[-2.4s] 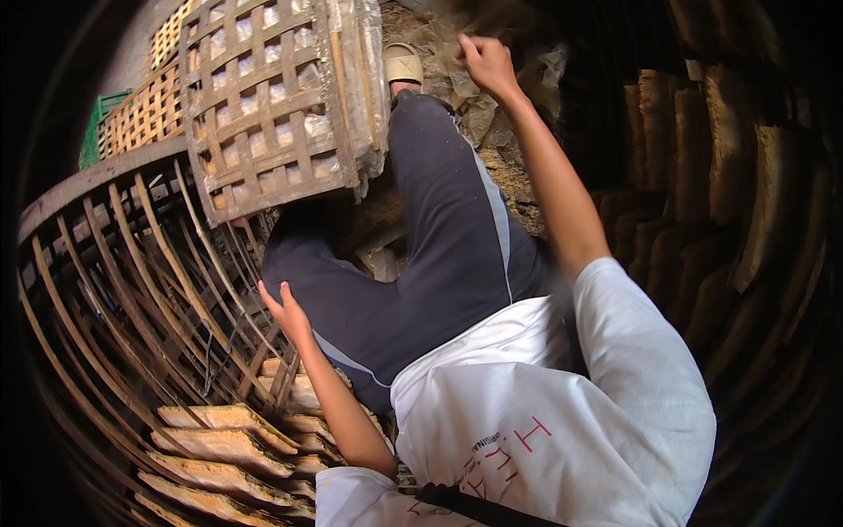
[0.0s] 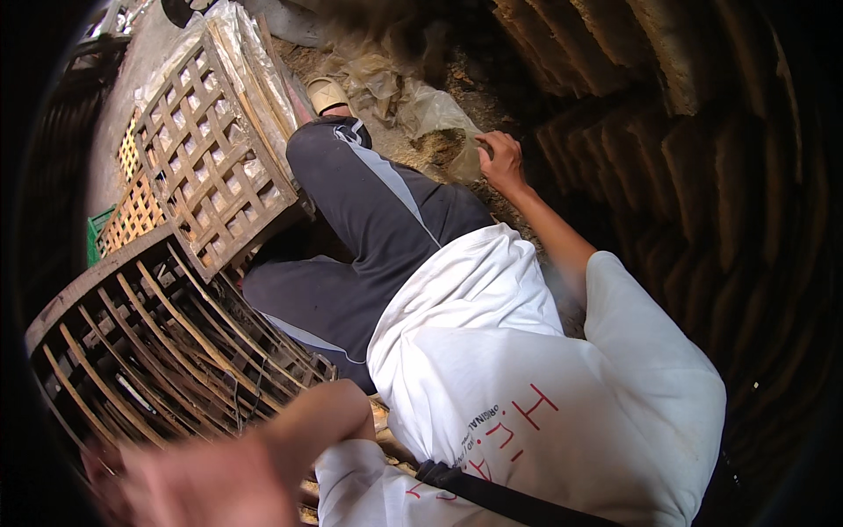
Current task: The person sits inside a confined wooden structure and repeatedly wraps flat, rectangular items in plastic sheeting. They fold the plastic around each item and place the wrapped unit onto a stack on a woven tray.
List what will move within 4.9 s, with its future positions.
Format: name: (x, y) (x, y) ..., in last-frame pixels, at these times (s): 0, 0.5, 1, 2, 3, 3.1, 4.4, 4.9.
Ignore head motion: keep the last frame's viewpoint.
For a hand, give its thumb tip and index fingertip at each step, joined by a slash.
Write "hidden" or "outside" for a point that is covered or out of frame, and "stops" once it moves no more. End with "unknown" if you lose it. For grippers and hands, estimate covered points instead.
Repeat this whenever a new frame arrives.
translucent plastic sheet: (443, 129) (455, 128) (431, 140) (389, 132) (414, 132) (417, 131) (396, 84) (446, 110)
right hand: (479, 151)/(478, 132) (504, 117)/(499, 87) (505, 165)/(507, 126) (439, 135)/(445, 109) (461, 149)/(463, 134) (465, 150)/(468, 137) (449, 156)/(438, 117) (464, 120)/(455, 100)

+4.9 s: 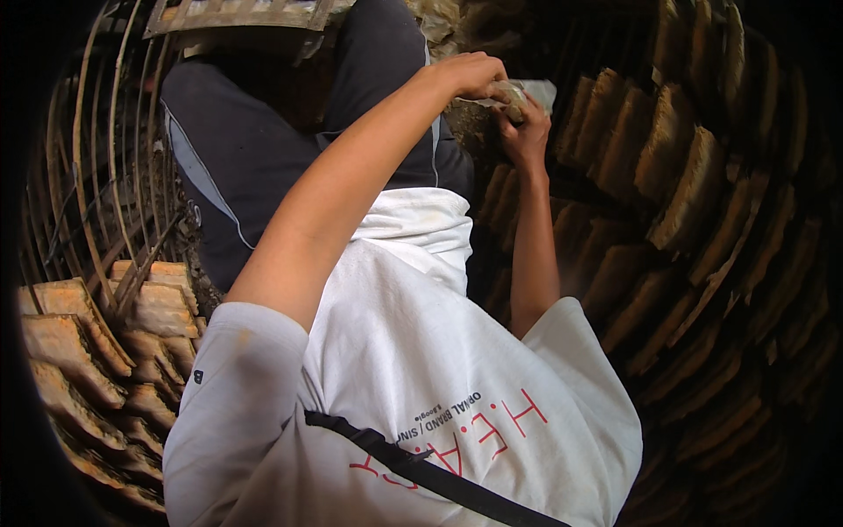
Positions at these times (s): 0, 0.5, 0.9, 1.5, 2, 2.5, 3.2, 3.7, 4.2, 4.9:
translucent plastic sheet: (516, 97) (487, 102) (474, 56) (487, 97) (486, 95) (482, 56) outside outside outside outside
left hand: (503, 101)/(500, 90) (498, 61)/(503, 47) (491, 107)/(505, 99) (516, 64)/(516, 58) (518, 55)/(516, 52) outside unknown
right hand: (491, 112)/(502, 94) (473, 158)/(474, 152) (498, 115)/(505, 113) (469, 135)/(471, 132) (463, 164)/(466, 162) (463, 137)/(465, 131) (579, 53)/(581, 46) unknown

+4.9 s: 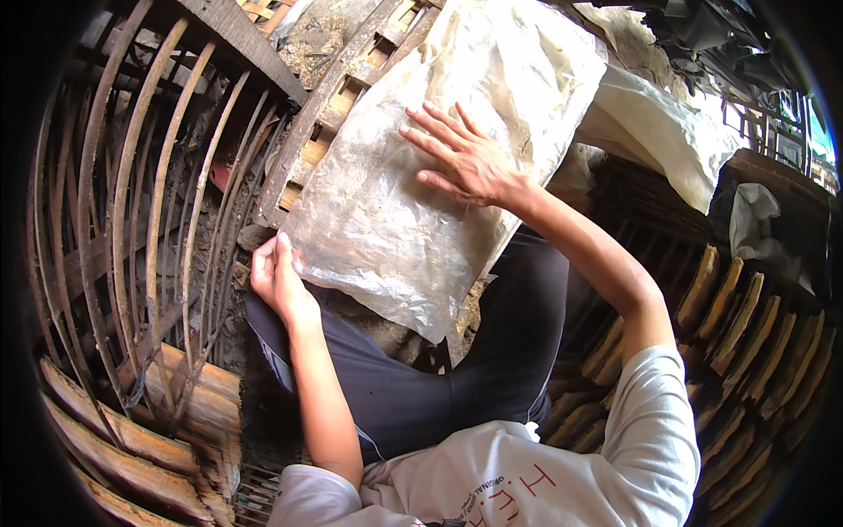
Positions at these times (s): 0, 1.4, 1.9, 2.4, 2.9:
translucent plastic sheet: (441, 165) (434, 146) (440, 139) (426, 157) (415, 172)
left hand: (281, 238)/(272, 237) (397, 240)/(335, 195) (395, 241)/(327, 199) (395, 238)/(309, 210) (345, 241)/(291, 235)
right hand: (417, 178)/(401, 128) (490, 21)/outside (399, 176)/(371, 134) (428, 170)/(401, 122) (459, 59)/(452, 28)

